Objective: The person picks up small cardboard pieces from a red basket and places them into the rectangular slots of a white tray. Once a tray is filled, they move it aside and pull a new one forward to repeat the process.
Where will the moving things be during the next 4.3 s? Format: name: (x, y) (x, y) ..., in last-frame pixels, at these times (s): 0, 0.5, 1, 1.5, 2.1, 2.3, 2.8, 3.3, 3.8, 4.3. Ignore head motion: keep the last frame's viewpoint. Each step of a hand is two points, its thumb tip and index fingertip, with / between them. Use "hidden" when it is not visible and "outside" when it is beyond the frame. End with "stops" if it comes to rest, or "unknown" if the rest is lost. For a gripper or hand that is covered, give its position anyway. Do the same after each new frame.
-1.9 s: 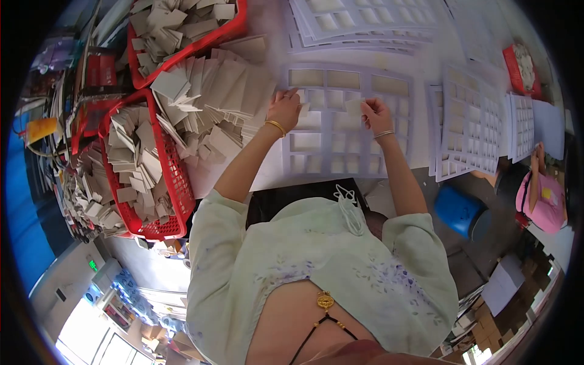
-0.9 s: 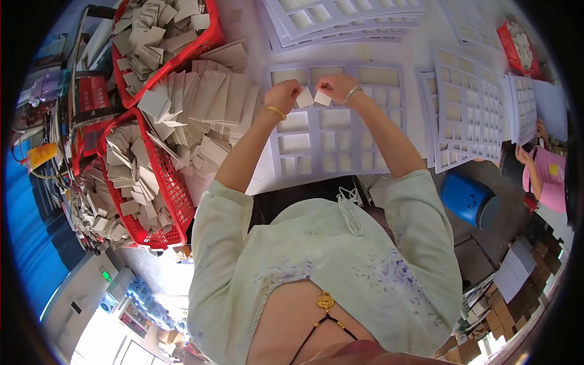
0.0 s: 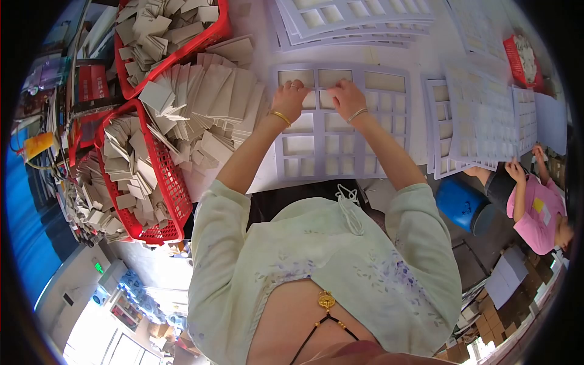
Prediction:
small square cardboard piece: hidden hidden hidden hidden (214, 193) (264, 156) (347, 101) stops
left hand: (297, 98)/(308, 91) (296, 112)/(307, 104) (170, 187)/(164, 181) (177, 217)/(172, 212) (215, 199)/(209, 193) (248, 174)/(242, 164) (283, 186)/(277, 182) (283, 183)/(278, 179) (228, 170)/(226, 169) (203, 178)/(201, 177)
right hand: (336, 97)/(331, 93) (333, 104)/(325, 98) (332, 112)/(324, 107) (336, 112)/(328, 104) (231, 187)/(227, 177) (278, 152)/(277, 146) (351, 96)/(351, 94) (350, 103)/(348, 101) (304, 120)/(295, 111) (208, 151)/(202, 146)

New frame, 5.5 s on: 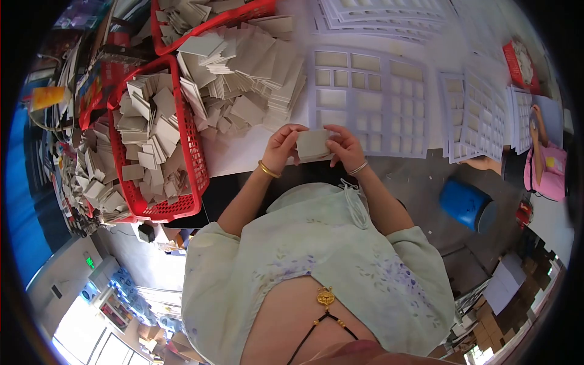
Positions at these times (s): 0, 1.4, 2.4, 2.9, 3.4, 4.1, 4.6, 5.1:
large rectangular cardboard piece: (313, 143) (367, 95) (330, 99) stops
large rectangular cardboard piece: (315, 156) (334, 119) stops
small rectangular cardboard piece: hidden hidden hidden hidden hidden (291, 147) (327, 139) (323, 142)
small rectangular cardboard piece: hidden hidden hidden hidden hidden (309, 114) (341, 138) (339, 142)
left hand: (296, 133)/(304, 131) (322, 111)/(324, 108) (315, 135)/(322, 127) (229, 150)/(218, 142) (232, 154)/(218, 148) (287, 145)/(285, 141) (325, 135)/(326, 133) (321, 135)/(324, 132)
right hand: (328, 143)/(326, 130) (382, 105)/(385, 104) (345, 110)/(339, 107) (277, 121)/(273, 118) (222, 127)/(225, 127) (317, 113)/(317, 108) (346, 136)/(344, 133) (343, 139)/(342, 133)

